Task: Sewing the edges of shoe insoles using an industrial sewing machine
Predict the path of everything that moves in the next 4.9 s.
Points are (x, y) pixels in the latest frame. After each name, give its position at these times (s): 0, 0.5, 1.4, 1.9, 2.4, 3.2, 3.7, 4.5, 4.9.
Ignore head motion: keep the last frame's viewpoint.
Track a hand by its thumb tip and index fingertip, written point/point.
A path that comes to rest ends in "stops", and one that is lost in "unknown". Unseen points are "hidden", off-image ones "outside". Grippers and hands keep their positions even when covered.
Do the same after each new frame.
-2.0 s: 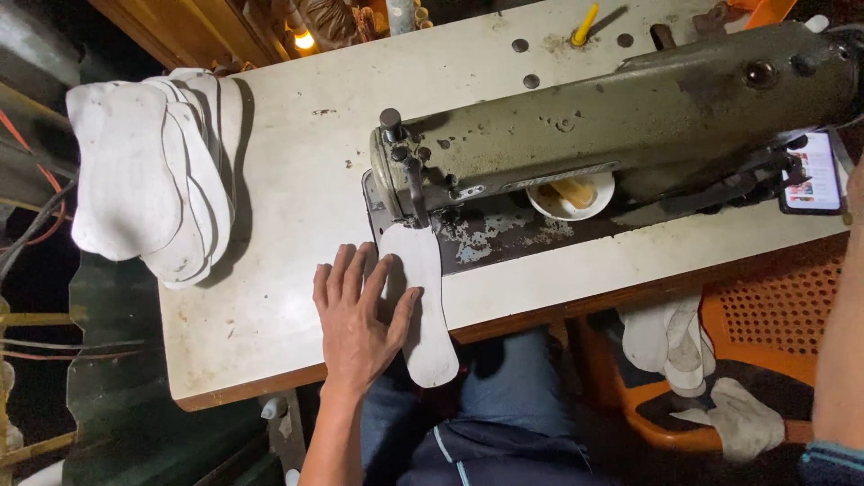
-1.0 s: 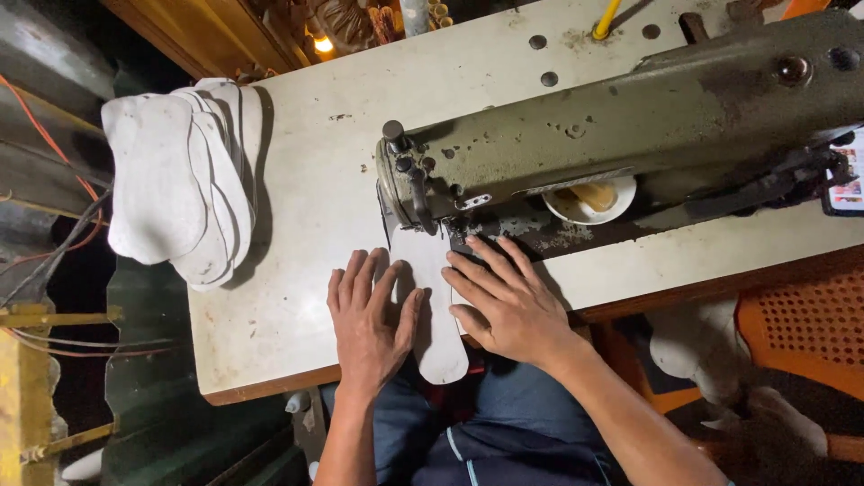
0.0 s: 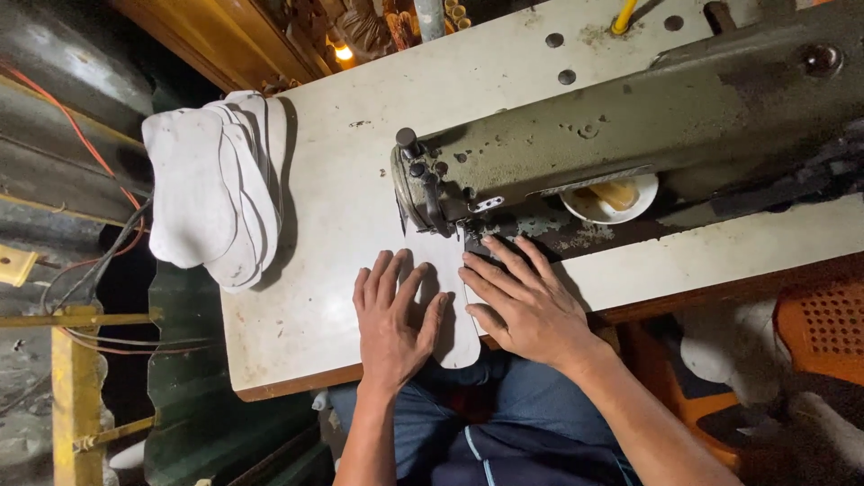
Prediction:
white shoe insole: (444, 283) (440, 274) (443, 261) (446, 256) (444, 252) (440, 243) (441, 239) (433, 239) (432, 237)
left hand: (445, 298)/(428, 265) (447, 300)/(429, 269) (471, 325)/(444, 272) (481, 340)/(448, 267) (470, 324)/(442, 265) (465, 311)/(432, 248) (462, 299)/(427, 237) (447, 280)/(424, 228) (447, 269)/(428, 215)
right hand: (469, 308)/(457, 271) (466, 301)/(454, 270) (483, 297)/(469, 284) (494, 294)/(474, 285) (491, 296)/(470, 283) (487, 293)/(477, 284) (479, 296)/(472, 280) (465, 309)/(462, 269) (460, 310)/(458, 263)

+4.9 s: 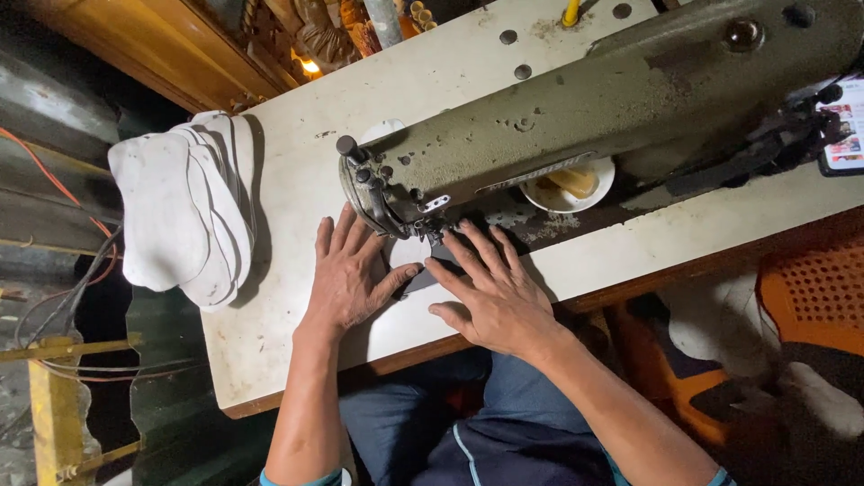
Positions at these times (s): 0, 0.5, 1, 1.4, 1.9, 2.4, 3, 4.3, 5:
white shoe insole: (402, 240) (397, 240) (354, 206) (351, 233) (358, 272) (400, 285) (419, 286) (412, 278) (407, 267)
left hand: (419, 271)/(397, 219) (415, 260)/(390, 207) (402, 263)/(376, 221) (398, 288)/(372, 249) (415, 315)/(381, 276) (443, 336)/(415, 301) (459, 366)/(434, 322) (423, 348)/(407, 310) (412, 329)/(398, 295)
right hand: (432, 310)/(428, 264) (428, 314)/(425, 261) (429, 317)/(427, 263) (428, 318)/(426, 266) (431, 317)/(435, 269) (440, 306)/(439, 262) (447, 299)/(443, 266) (445, 304)/(442, 274) (444, 309)/(438, 276)

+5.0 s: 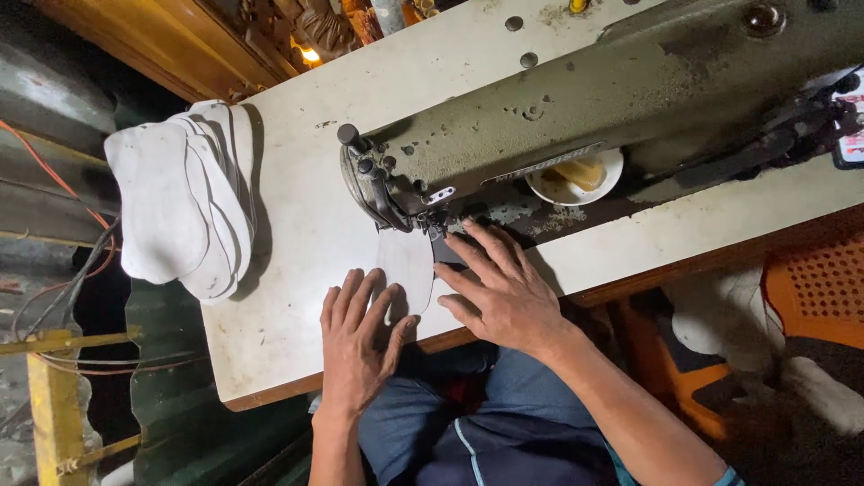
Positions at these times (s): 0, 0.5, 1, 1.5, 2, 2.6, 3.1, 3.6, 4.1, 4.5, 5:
white shoe insole: (406, 259) (406, 250) (406, 246) (407, 242) (406, 240) (406, 239) (406, 238) (395, 233) (361, 220) (361, 224) (352, 239)
left hand: (411, 322)/(397, 287) (412, 312)/(398, 280) (413, 302)/(396, 271) (417, 294)/(394, 258) (412, 286)/(395, 236) (413, 277)/(393, 231) (413, 268)/(393, 226) (415, 262)/(391, 227) (415, 260)/(383, 231) (409, 259)/(381, 233) (404, 260)/(381, 237)

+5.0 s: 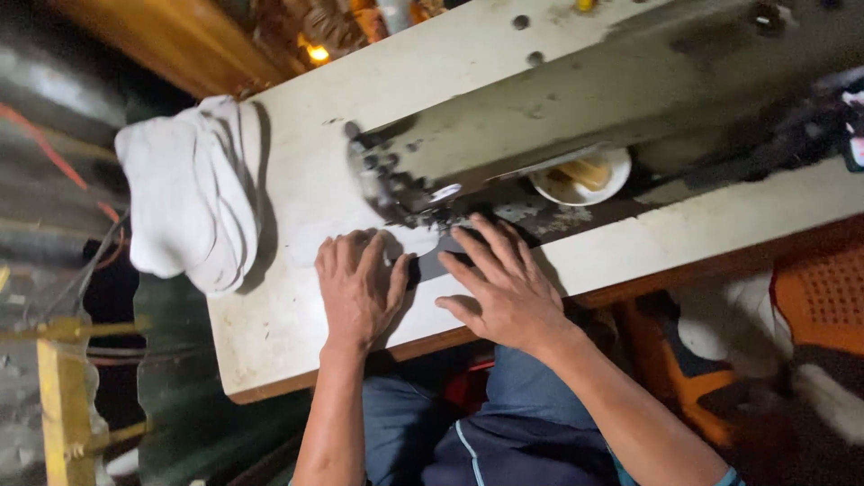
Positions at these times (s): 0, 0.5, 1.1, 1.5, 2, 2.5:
white shoe insole: (358, 238) (366, 249) (383, 272) (408, 288) (416, 275) (417, 266)
left hand: (410, 260)/(386, 237) (392, 277)/(361, 247) (389, 344)/(360, 320) (430, 380)/(405, 345) (439, 360)/(427, 338) (452, 350)/(436, 322)

